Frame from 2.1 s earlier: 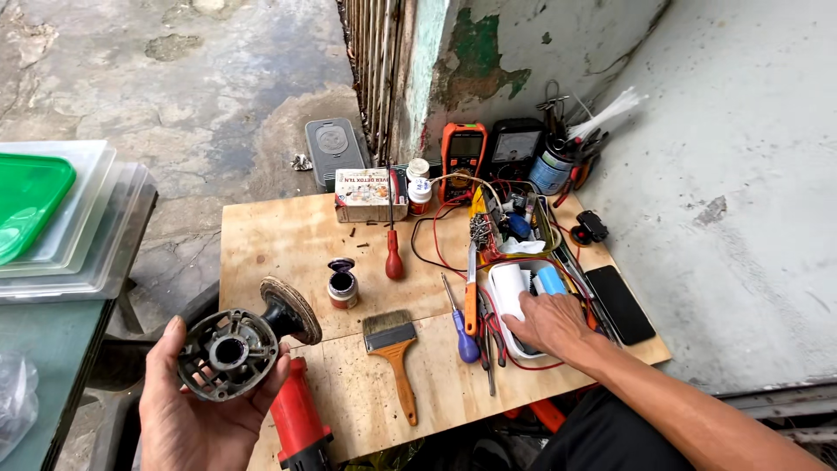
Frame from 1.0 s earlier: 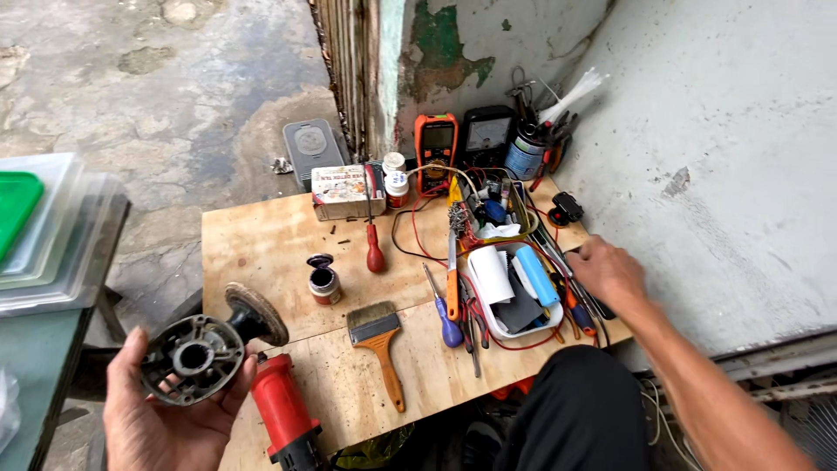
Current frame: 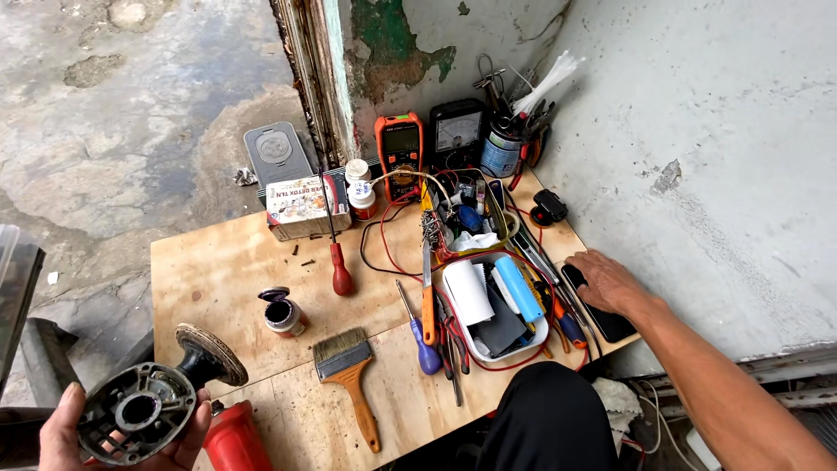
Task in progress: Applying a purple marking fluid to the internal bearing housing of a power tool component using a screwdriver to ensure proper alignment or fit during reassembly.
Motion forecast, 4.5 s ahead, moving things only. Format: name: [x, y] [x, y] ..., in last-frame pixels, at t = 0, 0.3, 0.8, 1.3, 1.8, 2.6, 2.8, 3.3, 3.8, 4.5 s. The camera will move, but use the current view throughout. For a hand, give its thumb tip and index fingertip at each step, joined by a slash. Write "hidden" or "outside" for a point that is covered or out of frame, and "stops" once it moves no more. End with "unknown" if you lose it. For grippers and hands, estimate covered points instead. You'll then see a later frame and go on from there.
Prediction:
angle grinder gear head with disc: [148, 407] [152, 405] [154, 406] [151, 402] [145, 411] [134, 423] [142, 422] [124, 437] [128, 432] [127, 445]
orange-handled knife: [428, 297] [428, 297] [428, 297] [428, 297] [419, 286] [538, 267] [539, 279] stops
blue-handled screwdriver: [421, 339] [421, 339] [421, 339] [421, 339] [421, 339] [421, 339] [421, 339] [411, 335] [515, 315] [513, 317]
red and black pliers: [452, 344] [452, 344] [452, 344] [452, 344] [452, 344] [452, 344] [452, 344] [452, 344] [452, 344] [438, 325]
left hand: [72, 391]/[147, 377] [78, 390]/[159, 373] [78, 387]/[159, 374] [78, 385]/[148, 374] [65, 395]/[140, 383] [45, 411]/[135, 395] [58, 407]/[141, 393] [34, 426]/[114, 411] [38, 423]/[127, 401] [39, 429]/[124, 411]
right hand: [581, 288]/[568, 258] [565, 299]/[571, 274] [549, 306]/[554, 292] [521, 291]/[521, 275] [420, 310]/[426, 300] [539, 282]/[549, 262] [468, 316]/[466, 301] [410, 348]/[415, 325] [519, 333]/[521, 320] [470, 364]/[452, 356]

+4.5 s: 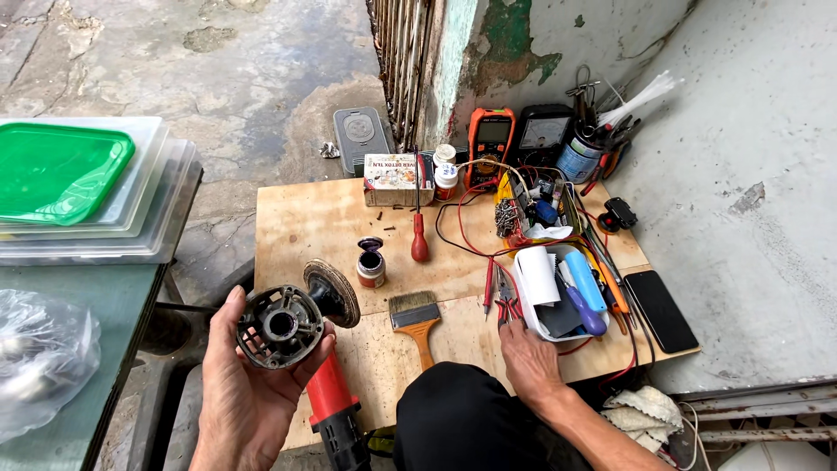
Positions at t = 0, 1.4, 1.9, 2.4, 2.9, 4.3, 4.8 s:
angle grinder gear head with disc: [289, 322] [287, 323] [285, 324] [267, 321] [268, 325] [251, 332] [252, 334]
red-handled screwdriver: [418, 226] [418, 226] [418, 226] [415, 224] [422, 224] [432, 219] [397, 240]
red and black pliers: [506, 304] [490, 330] stops
left hand: [239, 290]/[286, 296] [237, 291]/[287, 301] [234, 294]/[280, 300] [213, 296]/[255, 294] [216, 301]/[277, 304] [196, 320]/[244, 315] [198, 320]/[249, 316]
right hand: [527, 348]/[509, 338] [609, 335]/[605, 333] [494, 284]/[491, 290] [422, 249]/[417, 253] [411, 227]/[424, 229] [393, 232]/[405, 225] [363, 249]/[380, 245]

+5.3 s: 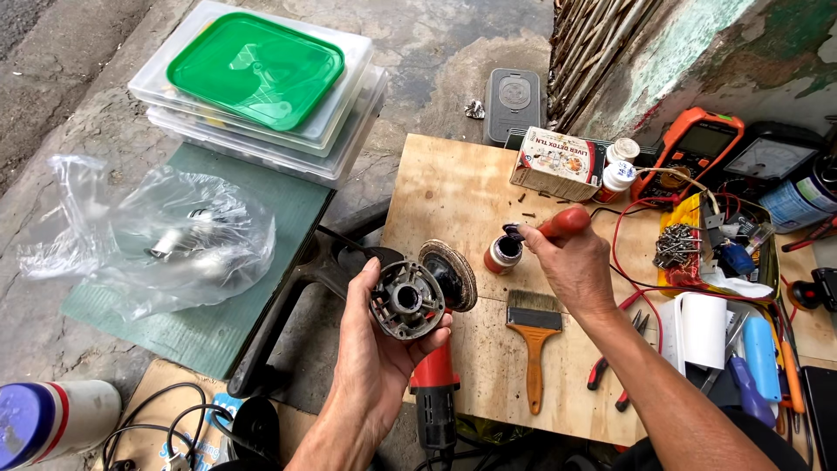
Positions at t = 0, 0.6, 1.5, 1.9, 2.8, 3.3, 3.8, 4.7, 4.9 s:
angle grinder gear head with disc: [415, 294] [424, 296] [429, 297] [436, 293] [466, 326] [465, 330] [477, 344] [540, 369] [553, 378]
red-handled screwdriver: [555, 228] [561, 218] [617, 204] [772, 219] [701, 442] [651, 431] outside outside outside
left hand: [375, 264]/[422, 280] [386, 264]/[428, 281] [394, 264]/[428, 279] [399, 261]/[437, 278] [429, 278]/[472, 306] [434, 280]/[470, 309] [453, 287]/[478, 320] [502, 347]/[539, 335] [512, 351]/[566, 361]
right hand: [524, 229]/[536, 237] [525, 219]/[541, 236] [572, 202]/[589, 215] [686, 198]/[703, 211] [607, 371]/[630, 335] [569, 364]/[592, 338] [593, 397]/[620, 361] [807, 389]/[791, 371] [821, 414]/outside

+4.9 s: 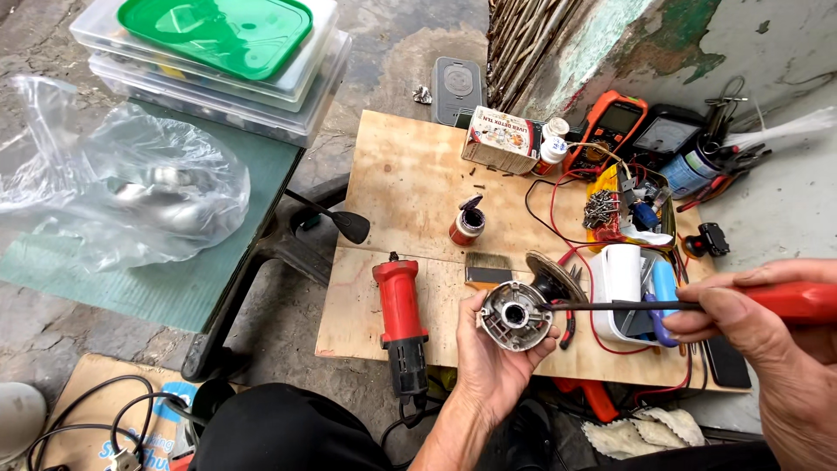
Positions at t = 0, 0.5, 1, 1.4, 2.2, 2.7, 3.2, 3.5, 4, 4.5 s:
angle grinder gear head with disc: [521, 311] [532, 327] [524, 327] [519, 325] [518, 333] [521, 336] [519, 336] [514, 341] [486, 337] [485, 337]
red-handled screwdriver: [739, 305] [661, 305] [607, 304] [644, 300] [630, 364] [619, 378] [654, 381] [668, 249] [508, 190] [520, 189]
left hand: [485, 292]/[530, 297] [494, 297]/[554, 311] [483, 298]/[534, 308] [477, 296]/[519, 307] [482, 306]/[515, 300] [485, 306]/[521, 292] [484, 303]/[519, 302] [478, 308]/[527, 331] [449, 311]/[494, 312] [449, 310]/[492, 310]
right hand: [720, 280]/[733, 273] [600, 305]/[628, 293] [559, 309]/[582, 307] [587, 290]/[609, 294] [581, 363]/[586, 337] [573, 376]/[572, 350] [597, 372]/[618, 356] [602, 231]/[623, 228] [486, 193]/[492, 194] [491, 181]/[499, 196]

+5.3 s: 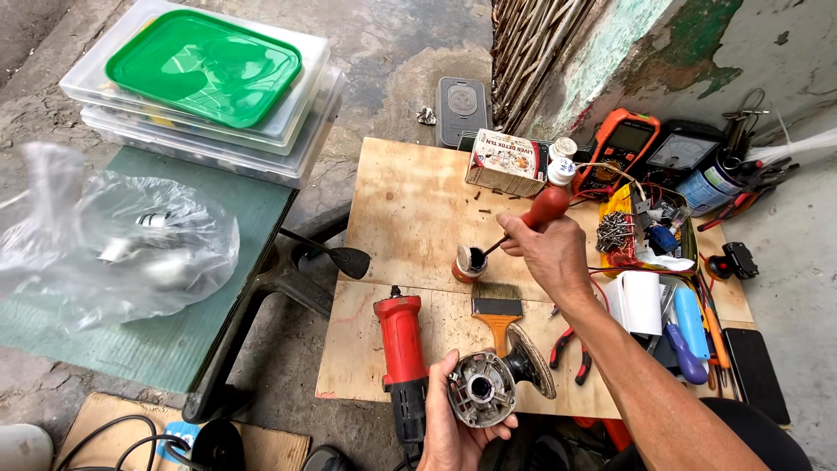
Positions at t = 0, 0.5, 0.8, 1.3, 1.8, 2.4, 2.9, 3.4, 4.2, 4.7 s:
angle grinder gear head with disc: [490, 386] [490, 383] [482, 374] [521, 404] [538, 411] [539, 416] stops
red-handled screwdriver: [534, 220] [563, 211] [634, 211] [790, 437] outside outside [671, 469] outside outside [673, 431]
left hand: [453, 357]/[495, 355] [451, 355]/[496, 360] [441, 348]/[493, 361] [484, 369]/[531, 364] [500, 372]/[553, 400] [501, 371]/[551, 400] [507, 372]/[553, 396] [510, 372]/[550, 400] [497, 372]/[543, 405] [503, 374]/[544, 400]
right hand: [500, 216]/[508, 229] [535, 199]/[539, 212] [601, 197]/[603, 212] [789, 445]/[801, 406] outside/[794, 468] outside/[706, 469] outside/[640, 456] outside/[664, 469] outside/[689, 461] [618, 428]/[632, 412]

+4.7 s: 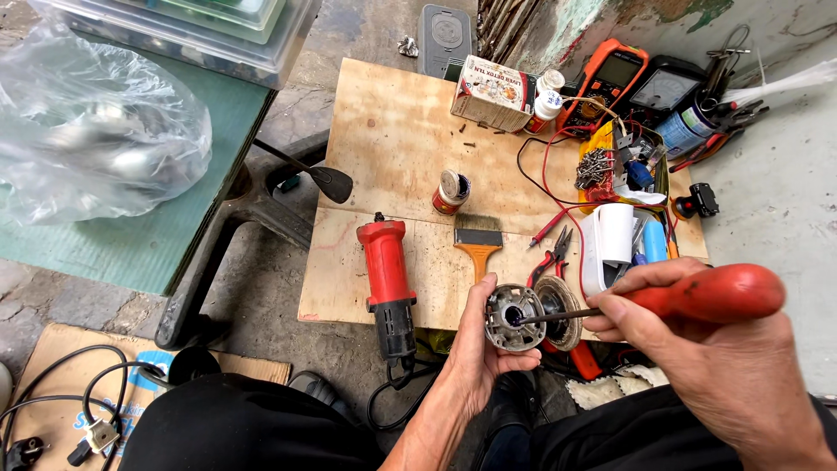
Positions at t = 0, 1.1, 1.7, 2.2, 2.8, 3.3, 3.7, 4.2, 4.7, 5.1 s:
angle grinder gear head with disc: [523, 317] [509, 308] [507, 306] [506, 305] [475, 290] [407, 195] [471, 212] [518, 205] [509, 203] [510, 227]
red-handled screwdriver: [654, 304] [660, 293] [681, 307] [678, 303] [776, 232] [630, 183] [610, 195] [616, 226] [669, 230] [626, 201]
left hand: [491, 276]/[527, 302] [477, 274]/[509, 291] [470, 272]/[504, 290] [469, 272]/[511, 295] [434, 261]/[480, 281] [363, 129]/[407, 169] [434, 147]/[475, 198] [476, 141]/[517, 183] [467, 154]/[510, 189] [471, 168]/[514, 210]
right hand: [603, 306]/[616, 292] [614, 279]/[620, 285] [629, 284]/[632, 298] [634, 278]/[637, 290] outside/[779, 214] [630, 148]/[572, 152] [591, 175]/[597, 208] [605, 200]/[593, 220] [664, 207]/[667, 237] [616, 180]/[623, 198]

